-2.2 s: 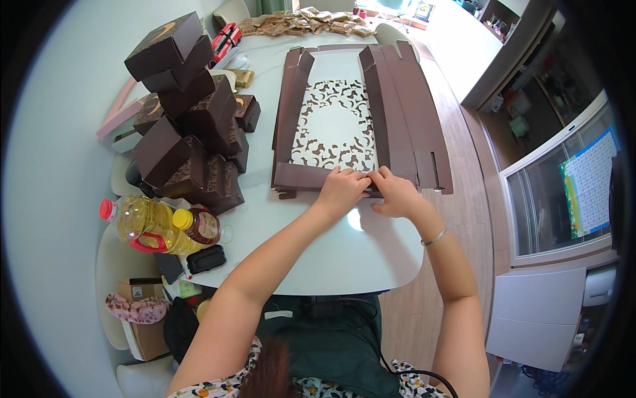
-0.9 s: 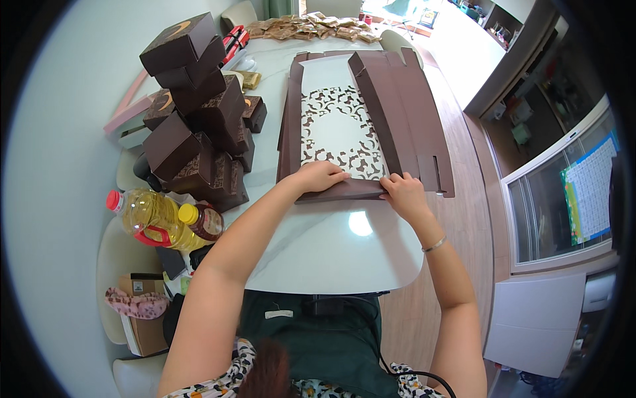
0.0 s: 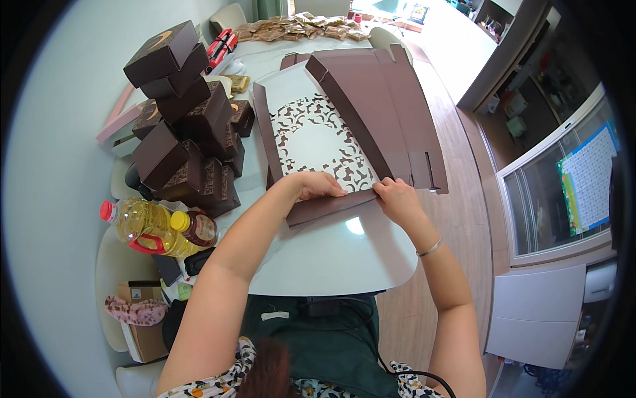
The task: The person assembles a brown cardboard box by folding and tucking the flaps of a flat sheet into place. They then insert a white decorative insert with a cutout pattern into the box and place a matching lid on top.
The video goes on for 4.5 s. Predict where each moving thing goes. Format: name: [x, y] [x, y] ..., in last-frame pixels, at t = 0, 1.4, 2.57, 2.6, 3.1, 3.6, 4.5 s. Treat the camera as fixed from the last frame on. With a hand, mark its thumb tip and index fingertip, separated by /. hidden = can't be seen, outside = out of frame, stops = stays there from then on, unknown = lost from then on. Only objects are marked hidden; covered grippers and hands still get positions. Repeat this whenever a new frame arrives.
brown cardboard box lid with white cutout-patterned interior: [316, 142] [342, 131] [340, 133] stops
left hand: [347, 193]/[342, 201] [319, 194]/[311, 182] [290, 203]/[291, 187] [290, 202]/[291, 188] [298, 200]/[298, 195] [312, 204]/[308, 198] [326, 205]/[322, 199]
right hand: [376, 199]/[380, 193] [312, 176]/[309, 178] [301, 187]/[306, 185] [302, 187]/[307, 185] [325, 201]/[328, 194] [337, 202]/[338, 196] [335, 203]/[338, 200]

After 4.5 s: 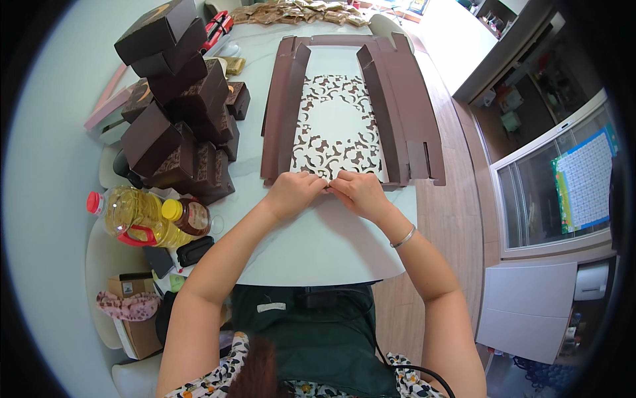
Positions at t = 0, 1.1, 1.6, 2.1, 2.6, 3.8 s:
brown cardboard box lid with white cutout-patterned interior: [336, 119] [351, 119] [364, 127] [359, 144] [361, 152] [364, 164]
left hand: [323, 192]/[319, 186] [307, 168]/[308, 167] [275, 132]/[288, 114] [296, 160]/[291, 132] [285, 166]/[285, 125] [294, 187]/[278, 147]
right hand: [333, 190]/[335, 187] [367, 197]/[368, 196] [383, 175]/[386, 170] [371, 189]/[367, 186] [301, 129]/[303, 134] [286, 125]/[294, 121]

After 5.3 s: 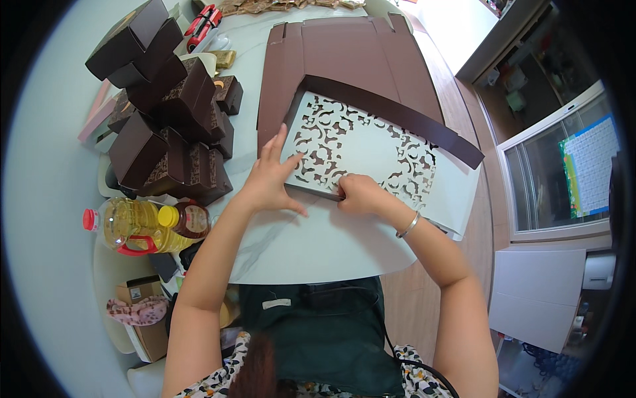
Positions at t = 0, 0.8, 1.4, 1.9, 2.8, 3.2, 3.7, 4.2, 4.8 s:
brown cardboard box lid with white cutout-patterned interior: [368, 149] [369, 151] [357, 134] [359, 139] [360, 143] [359, 142] [355, 131] stops
left hand: [297, 194]/[300, 154] [292, 192]/[295, 189] [280, 135]/[282, 121] [296, 125]/[299, 124] [319, 181]/[325, 183] [320, 177]/[322, 180] [303, 174]/[313, 164] [291, 222]/[297, 202] [313, 229]/[304, 212]
right hand: [343, 205]/[343, 197] [334, 193]/[339, 193] [358, 197]/[361, 190] [338, 191]/[341, 190] [351, 201]/[353, 208] [333, 210]/[353, 219] [305, 185]/[311, 194] [350, 205]/[337, 201] [420, 228]/[406, 218]

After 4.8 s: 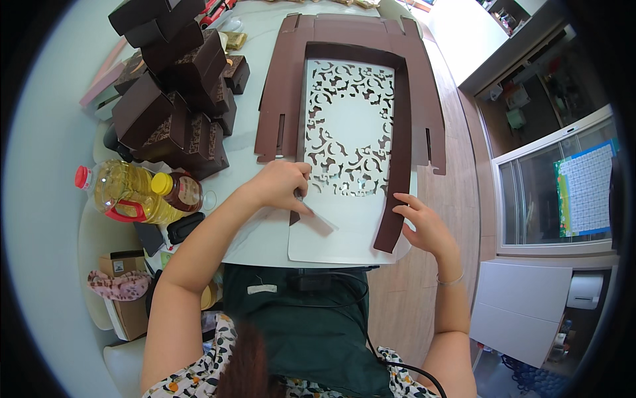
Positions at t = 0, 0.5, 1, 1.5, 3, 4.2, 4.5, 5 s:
brown cardboard box lid with white cutout-patterned interior: [352, 122] [353, 123] [354, 123] [353, 123] [351, 120] [343, 80] stops
left hand: [304, 213]/[297, 196] [307, 211]/[292, 199] [310, 208]/[294, 201] [312, 208]/[299, 200] [309, 217]/[307, 202] [306, 130]/[301, 127] [300, 134]/[301, 129] [293, 133]/[296, 126]
right hand: [411, 223]/[398, 211] [414, 222]/[400, 210] [411, 222]/[402, 209] [412, 218]/[403, 211] [395, 206]/[404, 204] [382, 138]/[388, 137] [399, 145]/[392, 140] [401, 150]/[394, 142]

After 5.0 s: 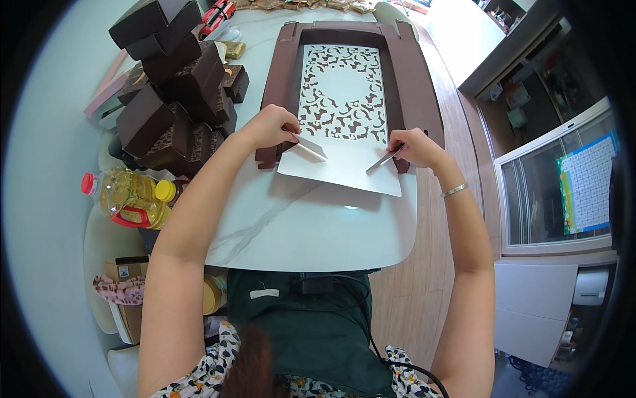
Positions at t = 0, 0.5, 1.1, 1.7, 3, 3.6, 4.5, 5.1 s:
left hand: [293, 140]/[296, 133] [286, 149]/[288, 144] [284, 155]/[284, 140] [287, 123]/[283, 109] [311, 137]/[296, 93] [304, 136]/[299, 127] [305, 135]/[305, 123] [307, 138]/[311, 130]
right hand: [400, 153]/[392, 146] [399, 154]/[403, 147] [399, 151]/[407, 148] [399, 158]/[395, 144] [388, 146]/[412, 109] [391, 147]/[398, 144] [388, 161]/[387, 148] [387, 159]/[384, 152]

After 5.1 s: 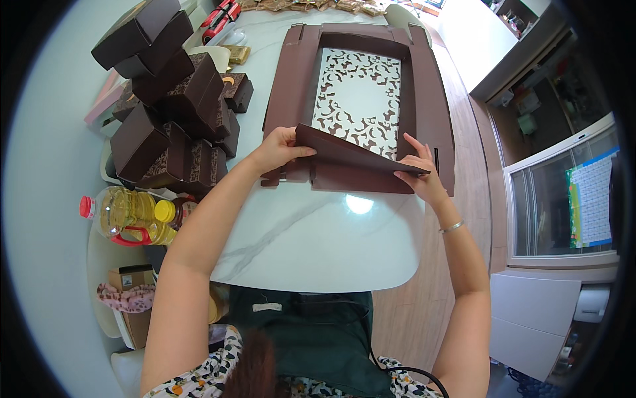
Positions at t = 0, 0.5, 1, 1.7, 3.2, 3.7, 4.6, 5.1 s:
brown cardboard box lid with white cutout-patterned interior: [359, 99] [358, 97] [359, 97] [359, 96] [362, 93] [361, 94] [354, 118] [356, 116]
left hand: [313, 152]/[318, 143] [313, 155]/[315, 149] [315, 158]/[314, 150] [322, 149]/[317, 143] [351, 163]/[350, 128] [361, 162]/[374, 136] [357, 202]/[357, 171] [362, 200]/[364, 169]
right hand: [396, 175]/[393, 168] [397, 177]/[396, 171] [397, 175]/[400, 172] [396, 168]/[404, 162] [388, 157]/[402, 136] [384, 163]/[391, 134] [403, 156]/[418, 155] [402, 176]/[403, 189]

